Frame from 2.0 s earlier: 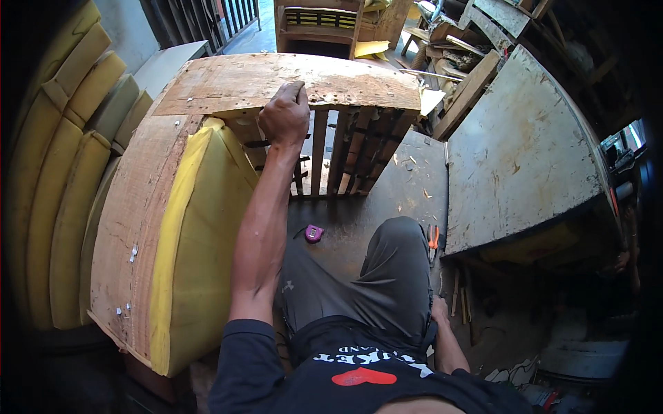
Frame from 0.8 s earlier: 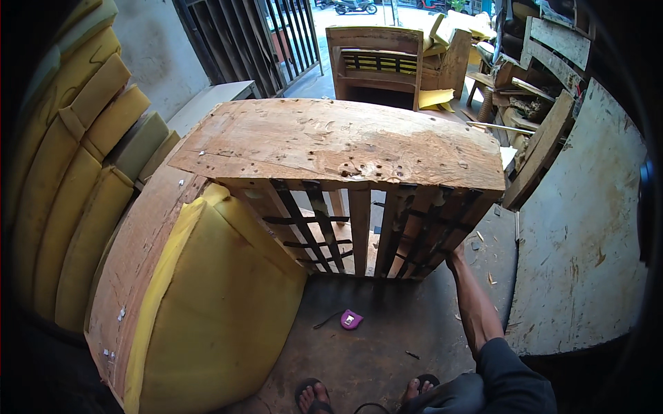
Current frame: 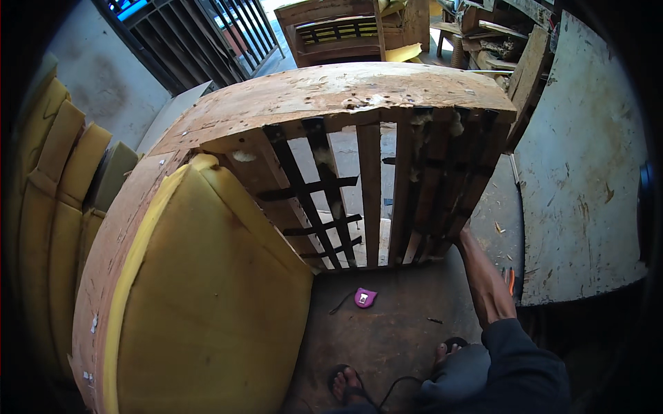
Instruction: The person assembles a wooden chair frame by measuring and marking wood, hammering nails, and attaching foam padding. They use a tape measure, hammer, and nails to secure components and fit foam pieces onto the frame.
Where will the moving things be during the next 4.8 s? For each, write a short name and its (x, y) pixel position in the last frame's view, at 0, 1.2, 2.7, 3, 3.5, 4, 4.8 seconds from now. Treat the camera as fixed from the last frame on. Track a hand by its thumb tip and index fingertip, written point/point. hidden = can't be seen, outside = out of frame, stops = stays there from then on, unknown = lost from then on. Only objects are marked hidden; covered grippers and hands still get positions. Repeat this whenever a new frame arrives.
wooden chair frame with yellow foam backrest: (280, 207) (284, 288) (319, 320) stops
pink tape measure: (365, 298) (365, 298) (365, 298) (365, 298) (365, 298) (365, 298) (399, 316)
short dark pencil: (434, 321) (434, 321) (434, 321) (434, 321) (434, 321) (434, 321) (429, 337)
left hand: (201, 405)/(198, 395) outside (412, 280)/(395, 283) (413, 283)/(400, 290) (410, 278)/(385, 281) (404, 307)/(395, 296) (429, 352)/(420, 339)
right hand: (453, 199)/(437, 207) (453, 237)/(454, 227) (455, 338)/(452, 332) (462, 343)/(459, 337) (462, 344)/(459, 339) (442, 336)/(444, 328) (432, 344)/(429, 339)

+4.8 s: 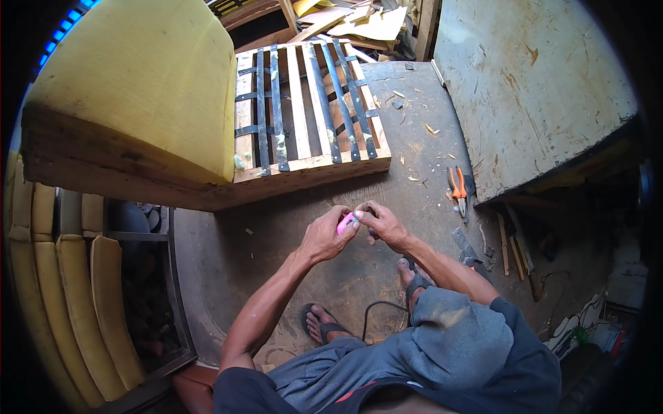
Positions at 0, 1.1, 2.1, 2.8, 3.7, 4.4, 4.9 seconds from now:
wooden chair frame with yellow foam backrest: (223, 119) (223, 119) (223, 119) (223, 119) (223, 119) (228, 133) (210, 140)
pink tape measure: (346, 223) (296, 162) (294, 161) hidden (324, 291) stops
claw hammer with orange handle: hidden hidden hidden (477, 285) (416, 172) (403, 168) (485, 163)
short dark pencil: (371, 232) hidden (334, 148) (435, 233) hidden hidden hidden
left hand: (355, 223)/(349, 216) (301, 156)/(294, 156) (302, 158)/(293, 157) (321, 264)/(310, 255) (247, 207)/(251, 207) (198, 211)/(187, 204) (103, 192)/(124, 190)
right hand: (359, 216)/(360, 217) (350, 142)/(350, 138) (332, 149)/(330, 146) (440, 240)/(441, 230) (411, 177)/(409, 162) (407, 143)/(397, 150) (472, 140)/(455, 131)

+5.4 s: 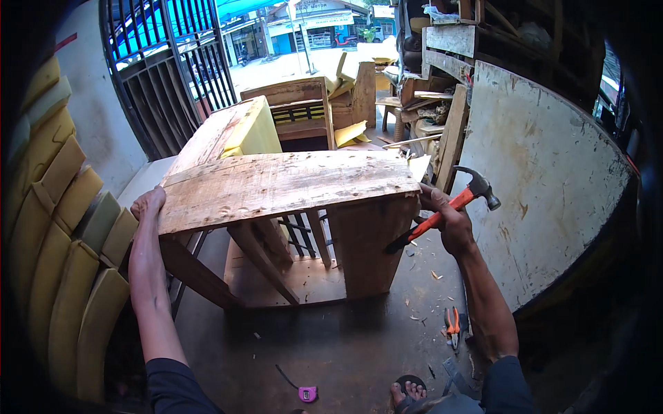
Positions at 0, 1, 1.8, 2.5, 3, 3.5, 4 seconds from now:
wooden chair frame with yellow foam backrest: (285, 202) (222, 244) (209, 248) stops
claw hammer with orange handle: (445, 211) (290, 349) (361, 370) (86, 244) (104, 258) (98, 235) (217, 185)
metal nail: hidden hidden hidden (149, 255) (147, 258) (151, 257) (135, 267)
left hand: (150, 185)/(143, 204) (121, 215)/(122, 216) (127, 258)/(130, 251) (137, 259)/(139, 252) (145, 261)/(143, 254) (147, 264)/(146, 258) (152, 327)/(122, 295)
right hand: (436, 190)/(417, 186) (273, 354)/(255, 344) (362, 376)/(353, 360) (148, 241)/(141, 219) (137, 232)/(148, 224) (155, 239)/(162, 231) (246, 204)/(253, 200)

